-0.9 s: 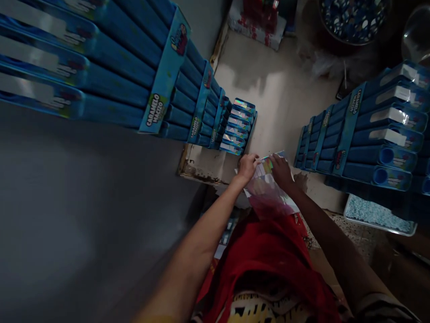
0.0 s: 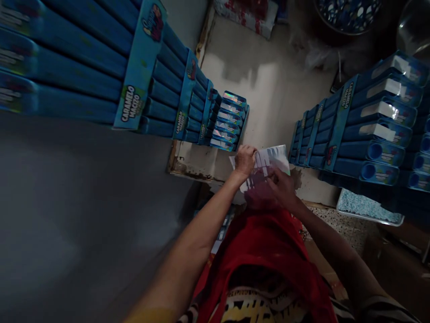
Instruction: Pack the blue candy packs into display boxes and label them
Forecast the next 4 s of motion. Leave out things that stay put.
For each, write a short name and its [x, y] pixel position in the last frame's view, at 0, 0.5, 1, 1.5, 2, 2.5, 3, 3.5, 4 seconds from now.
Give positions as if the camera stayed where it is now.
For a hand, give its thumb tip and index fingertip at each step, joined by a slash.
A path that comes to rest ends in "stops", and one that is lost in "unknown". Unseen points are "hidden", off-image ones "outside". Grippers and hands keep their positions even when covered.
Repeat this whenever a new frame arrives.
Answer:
display box of blue candy packs: [373, 123] [373, 123] [373, 123] [373, 123] [373, 123] [373, 123] [373, 123] [379, 134] [381, 114]
white label strip: [263, 165] [293, 181] [366, 151] [358, 150] stops
white label strip: hidden [302, 186] [371, 174] [367, 165] [380, 180] [351, 168] [344, 163] [351, 162] [351, 162]
left hand: [256, 152]/[259, 152] [294, 188]/[287, 183] [380, 145]/[362, 158] [355, 143]/[341, 149] outside/[396, 197] [383, 181]/[353, 177] [364, 168]/[339, 169] [386, 190]/[357, 132] [356, 181]/[347, 121]
right hand: [267, 178]/[268, 179] [308, 209]/[313, 208] [393, 157]/[399, 166] [374, 151]/[398, 154] outside [394, 177]/[409, 168] [374, 167]/[407, 159] [417, 111]/[416, 96] [375, 152]/[380, 124]

